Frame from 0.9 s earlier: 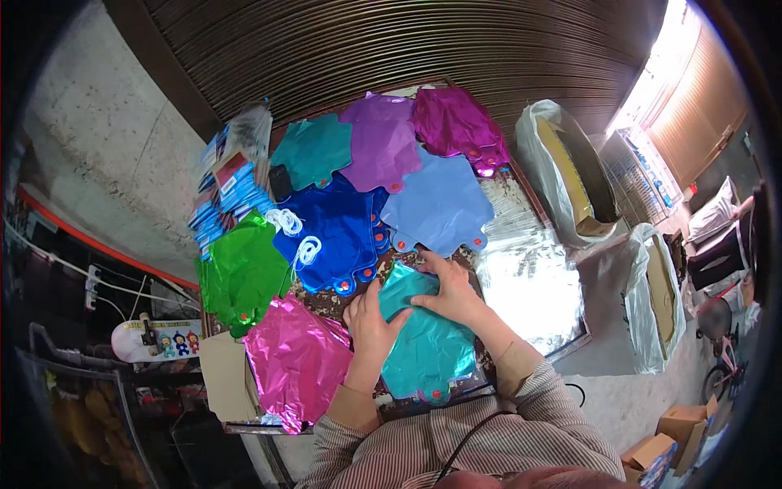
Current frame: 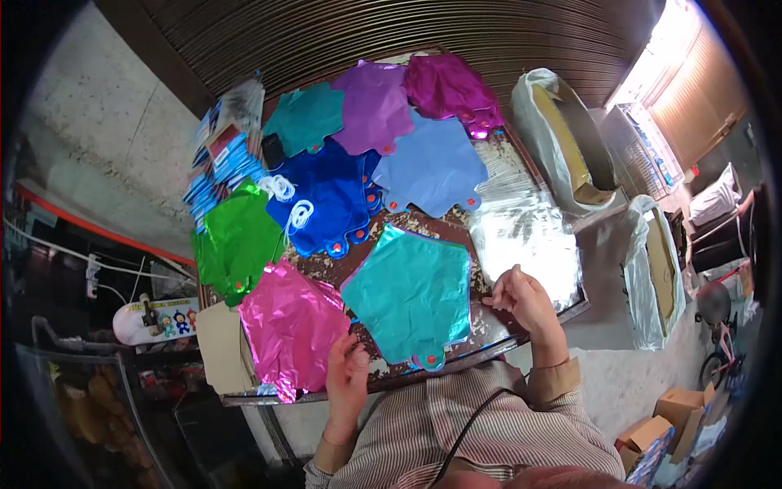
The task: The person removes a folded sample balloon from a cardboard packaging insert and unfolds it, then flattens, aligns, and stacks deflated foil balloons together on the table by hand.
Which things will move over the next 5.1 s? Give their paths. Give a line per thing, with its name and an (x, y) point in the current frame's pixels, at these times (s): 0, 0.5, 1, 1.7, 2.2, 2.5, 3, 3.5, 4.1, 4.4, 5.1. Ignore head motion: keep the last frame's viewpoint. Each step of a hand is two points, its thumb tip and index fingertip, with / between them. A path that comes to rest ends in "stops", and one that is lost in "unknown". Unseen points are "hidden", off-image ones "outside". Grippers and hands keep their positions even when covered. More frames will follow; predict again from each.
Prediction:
stack of foil balloons with teal top: (409, 295) (409, 295) (409, 295) (409, 295) (409, 295) (412, 288) (413, 286) (411, 286) (389, 267) (399, 241) (415, 287)
left hand: (362, 356)/(350, 336) (372, 355)/(360, 334) (366, 355)/(353, 334) (369, 353)/(359, 332) (400, 353)/(387, 326) (425, 354)/(423, 318) (415, 339)/(414, 315) (400, 321)/(397, 311) (401, 312)/(396, 305) (405, 304)/(403, 297) (389, 309)/(383, 291)
right hand: (514, 266)/(498, 290) (500, 278)/(482, 302) (503, 282)/(488, 305) (496, 279)/(481, 304) (493, 282)/(485, 296) (479, 306)/(474, 308) (469, 291)/(453, 278) (481, 301)/(475, 293) (718, 327)/(696, 301) (725, 331)/(700, 339) (472, 310)/(465, 311)

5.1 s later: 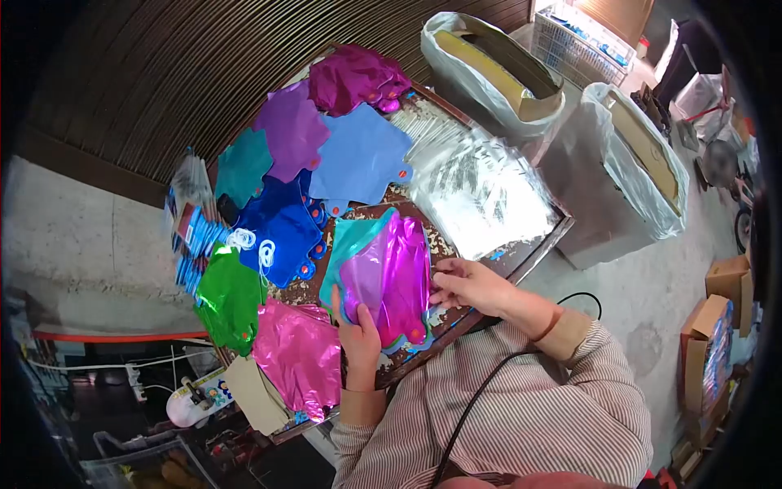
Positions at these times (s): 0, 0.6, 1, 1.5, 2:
stack of foil balloons with teal top: (381, 276) (368, 271) (365, 267) (371, 271) (369, 273)
left hand: (359, 306)/(349, 292) (384, 315)/(379, 305) (391, 314)/(381, 310) (380, 309)/(375, 310) (387, 308)/(379, 309)
right hand: (435, 278)/(433, 281) (402, 292)/(428, 297) (389, 295)/(418, 298) (411, 290)/(435, 296) (395, 298)/(417, 300)

